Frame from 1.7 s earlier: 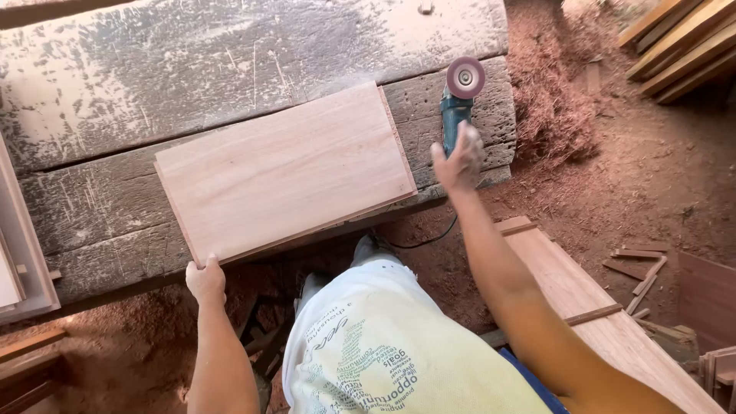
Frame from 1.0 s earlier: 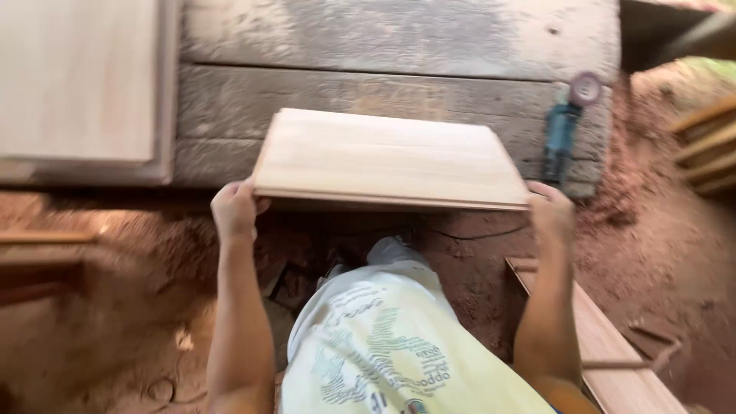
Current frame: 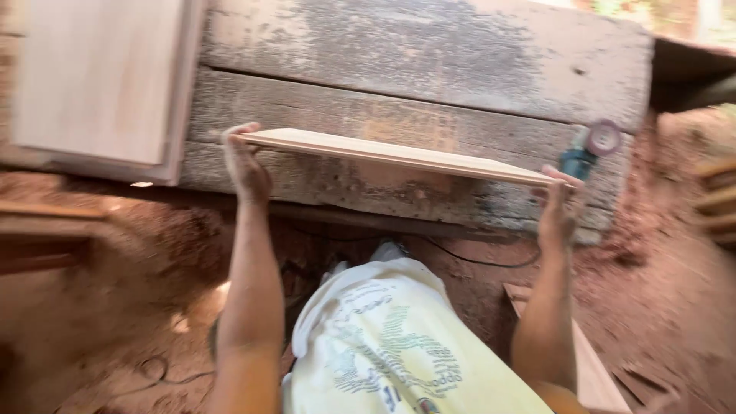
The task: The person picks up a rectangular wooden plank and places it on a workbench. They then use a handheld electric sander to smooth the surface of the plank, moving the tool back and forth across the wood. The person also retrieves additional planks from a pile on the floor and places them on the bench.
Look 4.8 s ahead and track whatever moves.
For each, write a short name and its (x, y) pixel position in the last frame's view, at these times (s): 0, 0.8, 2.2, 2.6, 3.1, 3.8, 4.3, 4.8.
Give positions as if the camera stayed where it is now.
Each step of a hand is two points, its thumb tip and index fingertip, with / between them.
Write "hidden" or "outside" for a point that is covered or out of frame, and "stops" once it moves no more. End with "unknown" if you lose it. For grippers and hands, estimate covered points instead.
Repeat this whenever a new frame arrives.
pale wooden plank: (397, 158) (414, 167) (346, 145) (373, 149) (404, 169) (381, 192) (376, 202) (375, 201)
left hand: (227, 137)/(248, 131) (231, 152)/(255, 141) (244, 209)/(258, 193) (267, 189)/(279, 198) (301, 190)/(322, 200) (306, 219)/(303, 204) (288, 237)/(291, 248) (197, 188)/(199, 194)
right hand: (560, 180)/(554, 174) (552, 183)/(545, 169) (352, 154)/(367, 184) (373, 171)/(385, 175) (383, 184)/(386, 196) (388, 243)/(381, 231) (379, 254)/(376, 253) (360, 272)/(356, 273)

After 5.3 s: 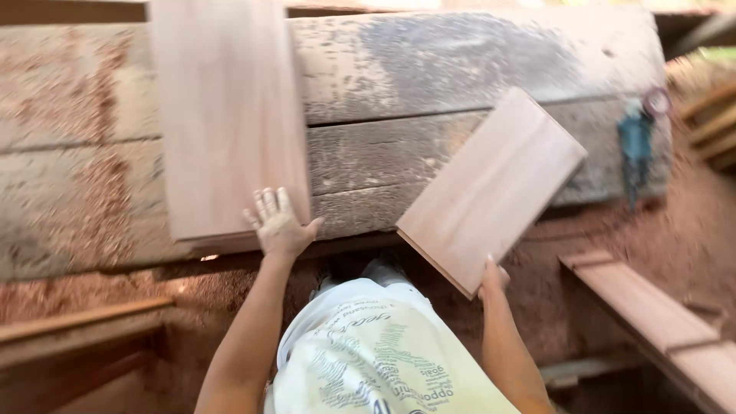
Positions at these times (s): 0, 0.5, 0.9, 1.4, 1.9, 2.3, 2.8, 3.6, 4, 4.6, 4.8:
pale wooden plank: (492, 190) (476, 194) (488, 196) (344, 144) (276, 155) (283, 145) (283, 145) hidden hidden hidden hidden
stack of wooden planks: (232, 115) (205, 146) (184, 130) (179, 127) (181, 133) (201, 147) (215, 133) (230, 142) (234, 147) (229, 148) (224, 142)
left hand: (323, 228)/(276, 192) (264, 233)/(239, 196) (184, 226)/(173, 197) (203, 227)/(190, 197) (237, 212)/(233, 183) (274, 227)/(267, 202) (164, 209)/(161, 217) (164, 218)/(172, 221) (191, 247)/(209, 248) (197, 248)/(220, 230) (197, 244)/(220, 229)
right hand: (488, 255)/(485, 259) (478, 245)/(469, 246) (489, 238)/(494, 257) (388, 179)/(388, 195) (286, 178)/(303, 170) (313, 192)/(321, 180) (297, 219)/(305, 195) (288, 228)/(291, 217) (284, 201)/(311, 192) (265, 206)/(291, 191) (268, 208)/(289, 203)

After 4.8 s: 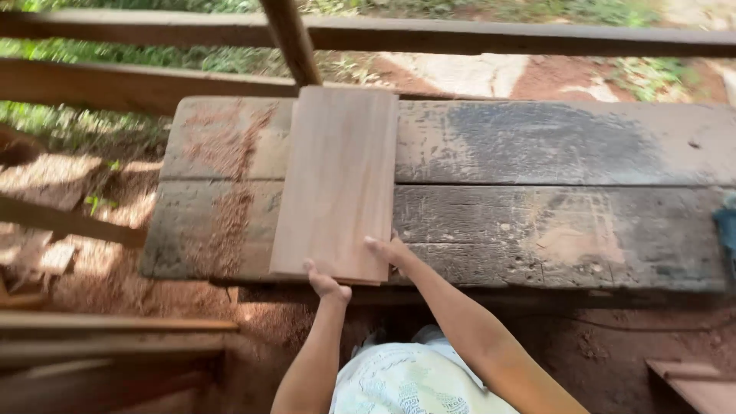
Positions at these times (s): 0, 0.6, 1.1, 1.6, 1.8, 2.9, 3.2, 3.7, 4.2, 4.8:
stack of wooden planks: (338, 182) (352, 177) (347, 180) (360, 185) (372, 181) (320, 229) (302, 206) (299, 199) (291, 188) (271, 140)
left hand: (305, 260)/(321, 253) (290, 244)/(277, 250) (281, 250)/(285, 249) (309, 243)/(306, 243) (319, 224)/(319, 228) (259, 284)/(272, 280) (218, 267)/(236, 268) (217, 261)/(215, 248) (192, 270)/(201, 225) (148, 169)/(171, 140)
right hand: (366, 243)/(380, 243) (396, 251)/(396, 252) (385, 258)/(392, 253) (406, 242)/(400, 246) (434, 228)/(415, 239) (376, 265)/(358, 272) (351, 245)/(364, 242) (348, 245)/(354, 243) (358, 206)/(358, 225) (352, 134)/(350, 174)

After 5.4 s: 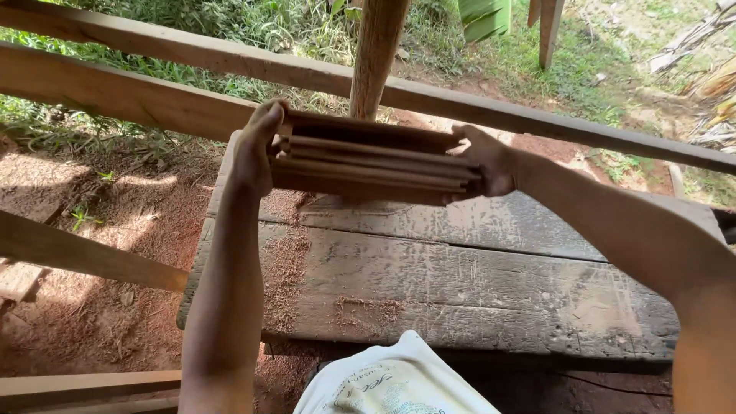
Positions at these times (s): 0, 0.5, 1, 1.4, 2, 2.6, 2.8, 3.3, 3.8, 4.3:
stack of wooden planks: (370, 163) (358, 125) (349, 118) (357, 85) (360, 112) (360, 112) (360, 112) hidden hidden hidden
left hand: (273, 109)/(287, 107) (288, 55)/(294, 47) (264, 13)/(273, 16) (253, 274)/(255, 260) (251, 348)/(243, 352) (381, 352)/(387, 325) (400, 364)/(397, 331) (368, 338)/(363, 335) (542, 401)/(536, 388) (562, 337)/(562, 302)
right hand: (453, 126)/(430, 171) (409, 135)/(459, 84) (352, 84)/(378, 20) (366, 30)/outside (409, 182)/(429, 156) outside/(464, 411) outside outside outside outside

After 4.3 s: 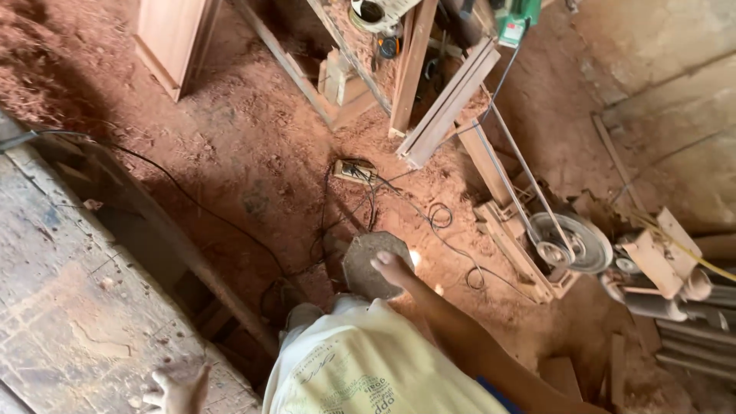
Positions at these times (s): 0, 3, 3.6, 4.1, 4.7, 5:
right hand: (372, 263)/(379, 260) outside outside outside outside outside

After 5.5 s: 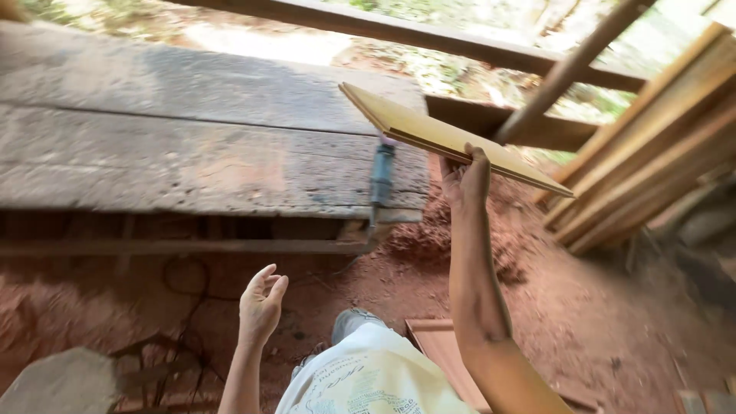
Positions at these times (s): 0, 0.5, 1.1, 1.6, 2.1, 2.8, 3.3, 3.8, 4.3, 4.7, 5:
reddish-brown wooden plank: (449, 138) (250, 138) (203, 173) (227, 146) (244, 153) (246, 154) (256, 131) (268, 118) (272, 124) (279, 147) (276, 144)
left hand: (283, 279)/(273, 266) (223, 281)/(217, 277) (215, 255)/(229, 258) (269, 227)/(266, 231) (229, 343)/(228, 349) (192, 224)/(202, 229) (213, 194)/(213, 196) (254, 192)/(245, 191) (259, 188)/(251, 188) (254, 179)/(252, 184) (244, 180)/(244, 182)
right hand: (469, 144)/(461, 143) (266, 146)/(270, 150) (249, 181)/(249, 178) (363, 178)/(379, 168) (367, 183)/(395, 172) (278, 224)/(281, 224) (307, 221)/(300, 224) (293, 228)/(289, 234) stops

